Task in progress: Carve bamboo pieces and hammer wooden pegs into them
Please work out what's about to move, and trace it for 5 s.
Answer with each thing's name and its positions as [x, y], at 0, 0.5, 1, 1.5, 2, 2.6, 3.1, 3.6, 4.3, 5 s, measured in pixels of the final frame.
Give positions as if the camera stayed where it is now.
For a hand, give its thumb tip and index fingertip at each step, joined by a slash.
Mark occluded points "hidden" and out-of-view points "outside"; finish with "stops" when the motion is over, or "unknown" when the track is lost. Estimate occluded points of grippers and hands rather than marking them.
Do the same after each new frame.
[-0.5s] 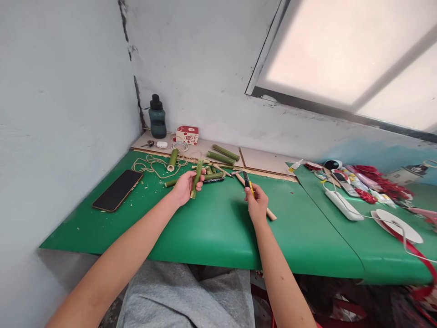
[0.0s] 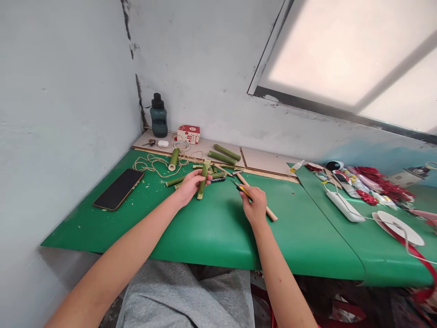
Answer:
green bamboo piece with a carved end: [203, 181] [203, 181] [206, 183] stops
yellow and black utility knife: [244, 191] [217, 197] [220, 197] [220, 196] [222, 195] [223, 197] [222, 195] stops
left hand: [206, 178]/[208, 174] [208, 171]/[210, 173] [209, 173]/[213, 174] [212, 175]/[216, 181] stops
right hand: [241, 191]/[239, 187] [212, 199]/[211, 198] [215, 197]/[211, 196] [211, 196]/[210, 197] [209, 197]/[208, 197] [210, 198]/[210, 199] [211, 197]/[211, 199] stops

